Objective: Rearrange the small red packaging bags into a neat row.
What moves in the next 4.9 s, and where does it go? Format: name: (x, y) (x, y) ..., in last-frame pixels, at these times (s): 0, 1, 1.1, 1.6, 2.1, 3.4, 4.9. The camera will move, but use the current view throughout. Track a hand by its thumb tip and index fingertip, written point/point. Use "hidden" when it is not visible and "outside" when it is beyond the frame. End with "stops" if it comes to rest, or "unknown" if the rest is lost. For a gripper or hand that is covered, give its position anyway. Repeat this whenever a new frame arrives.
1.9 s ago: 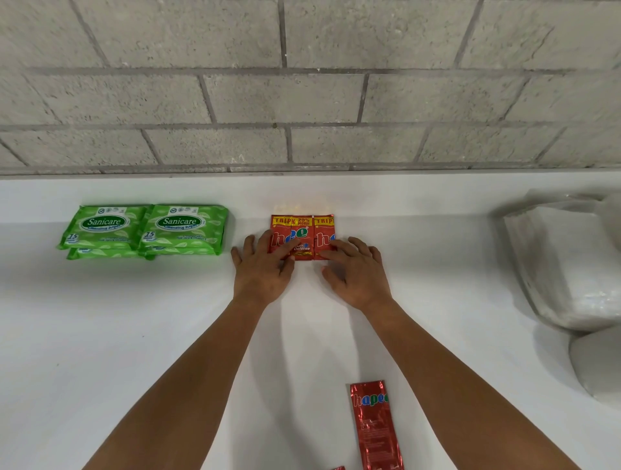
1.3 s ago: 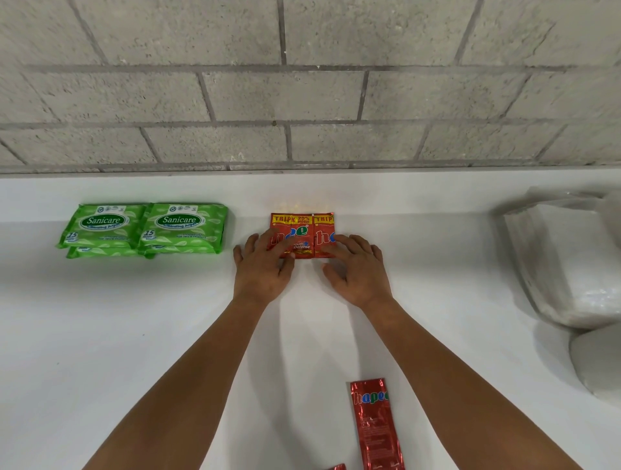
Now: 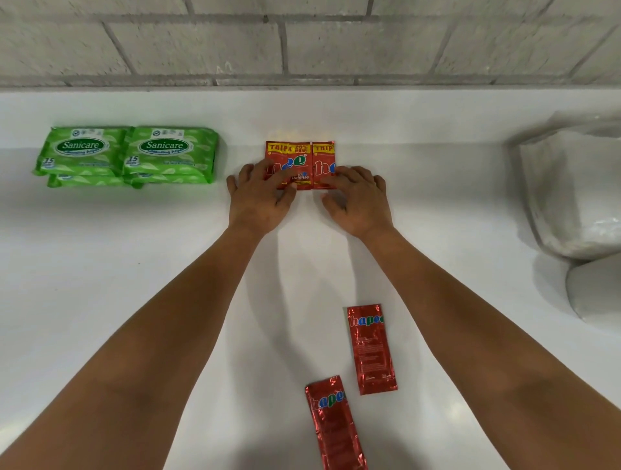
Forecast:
red toothpaste sachet: (371, 349) (371, 349) (371, 349) (371, 349) (371, 349) (367, 341) (338, 234)
left hand: (289, 185)/(288, 170) (288, 182)/(280, 170) (288, 182)/(281, 171) (286, 179)/(273, 164) (282, 213)/(277, 189) (375, 353)/(353, 291) (332, 222)/(320, 211)
right hand: (326, 196)/(324, 178) (325, 195)/(327, 181) (326, 195)/(327, 181) (325, 195)/(327, 181) (358, 210)/(362, 186) (409, 330)/(414, 299) (336, 253)/(340, 218)

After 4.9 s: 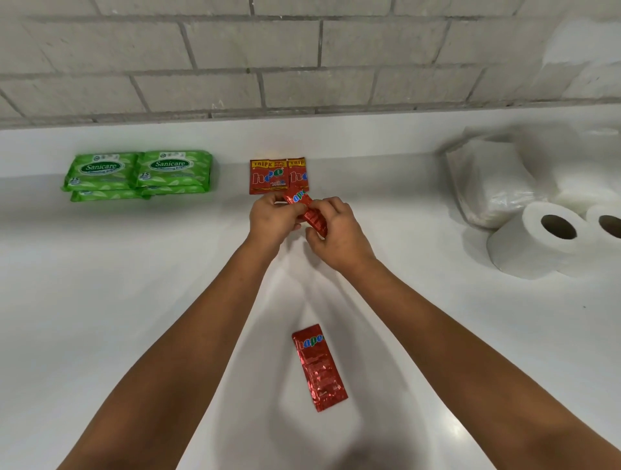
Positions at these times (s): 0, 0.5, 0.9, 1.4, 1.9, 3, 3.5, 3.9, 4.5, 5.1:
red toothpaste sachet: (309, 211) (320, 198) (317, 203) (315, 194) (331, 190) (317, 176) stops
left hand: (304, 204)/(294, 197) (295, 187)/(298, 188) (303, 200)/(300, 193) (299, 190)/(297, 186) (263, 187)/(253, 172) (279, 197)/(272, 176) stops
right hand: (308, 227)/(310, 202) (317, 204)/(318, 198) (316, 207)/(326, 187) (317, 199)/(314, 188) (340, 191)/(333, 187) (323, 199)/(323, 184) stops

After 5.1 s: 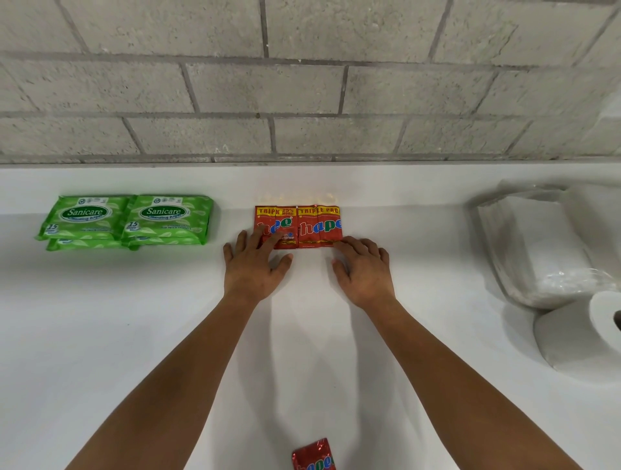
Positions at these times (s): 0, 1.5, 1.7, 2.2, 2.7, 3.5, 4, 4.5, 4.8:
red toothpaste sachet: (313, 457) (313, 457) (313, 457) (313, 457) (326, 457) (316, 405) (304, 291) (309, 254) (328, 251)
left hand: (286, 254)/(278, 229) (278, 259)/(258, 234) (278, 288)/(262, 262) (295, 376)/(287, 350) outside/(314, 405) (299, 430)/(301, 394) (284, 305)/(280, 284) (304, 252)/(303, 238) (292, 228)/(304, 242)
right hand: (337, 259)/(337, 242) (343, 267)/(346, 245) (346, 294)/(347, 274) (358, 369)/(358, 339) (359, 409)/(363, 373) (358, 405)/(359, 372) (349, 312)/(338, 286) (321, 268)/(317, 253) (333, 259)/(327, 256)

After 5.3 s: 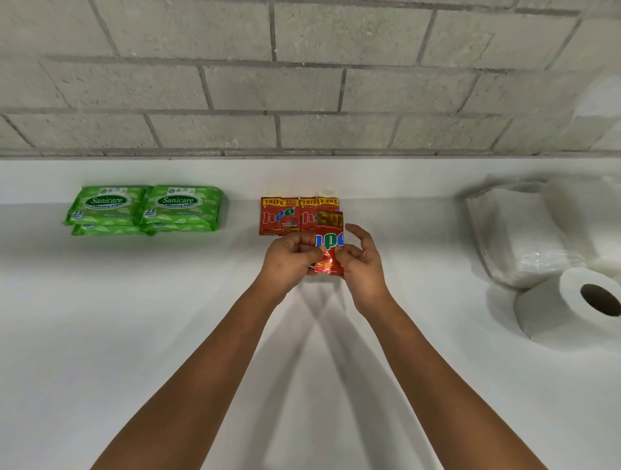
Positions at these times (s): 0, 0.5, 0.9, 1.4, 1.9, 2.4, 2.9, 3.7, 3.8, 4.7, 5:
red toothpaste sachet: (329, 243) (357, 233) (365, 219) (362, 219) (357, 217) (356, 216) (351, 215) stops
left hand: (324, 246)/(321, 243) (298, 233)/(293, 229) (280, 235)/(267, 216) (277, 228)/(260, 212) stops
right hand: (334, 248)/(338, 228) (363, 242)/(357, 233) (373, 228)/(363, 221) (355, 238)/(362, 229) (353, 237)/(360, 226) (352, 237)/(358, 227) (349, 238)/(353, 224) (348, 238)/(353, 226) stops

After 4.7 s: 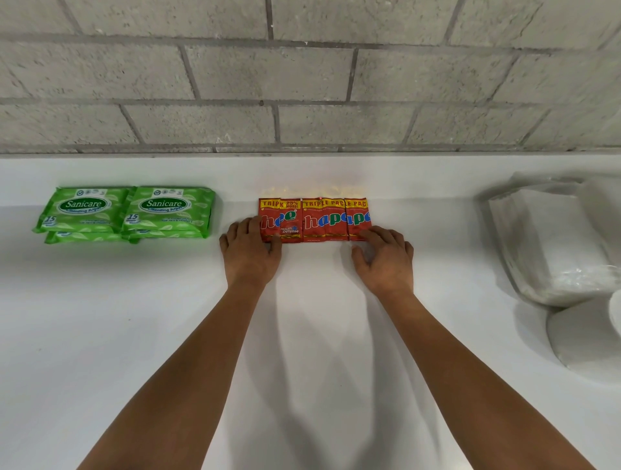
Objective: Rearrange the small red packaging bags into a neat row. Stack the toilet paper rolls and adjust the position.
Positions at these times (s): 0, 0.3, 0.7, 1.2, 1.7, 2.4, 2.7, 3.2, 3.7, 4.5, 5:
left hand: (273, 233)/(257, 219) (274, 233)/(257, 219) (273, 233)/(257, 219) (264, 233)/(258, 216) (264, 234)/(256, 219) (264, 234)/(256, 218) (265, 234)/(255, 217) (265, 234)/(255, 218) (264, 242)/(262, 220) (384, 304)/(393, 280) (475, 328)/(487, 302)
right hand: (357, 247)/(361, 233) (357, 248)/(361, 236) (356, 247)/(360, 236) (322, 258)/(326, 240) (284, 270)/(287, 239) (286, 268)/(289, 239) (286, 268)/(289, 240) (291, 269)/(294, 243) (309, 263)/(308, 246) (426, 328)/(428, 303) (550, 358)/(563, 336)

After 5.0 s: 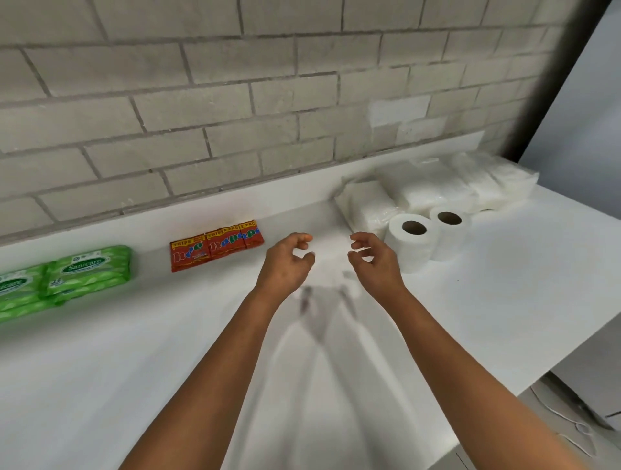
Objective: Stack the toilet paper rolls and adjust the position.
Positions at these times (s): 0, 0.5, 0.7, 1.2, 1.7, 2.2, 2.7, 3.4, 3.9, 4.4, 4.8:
white toilet paper roll: (409, 241) (409, 241) (409, 241) (406, 242) (407, 240) (375, 232) (324, 230) (294, 216) (288, 207) stops
left hand: (313, 251)/(315, 236) (387, 253)/(374, 229) (404, 260)/(380, 230) (425, 265)/(397, 229) (425, 260)/(404, 228) (389, 256)/(371, 223) (340, 250)/(310, 221) (301, 230)/(278, 212) (293, 220)/(272, 204) (291, 219)/(268, 203) (313, 190)/(307, 176)
right hand: (353, 252)/(352, 237) (426, 243)/(431, 226) (430, 249)/(441, 235) (421, 260)/(430, 240) (424, 255)/(431, 234) (392, 250)/(399, 229) (340, 244)/(346, 226) (306, 224)/(309, 213) (299, 217)/(302, 205) (301, 213)/(310, 201) (340, 178)/(343, 164)

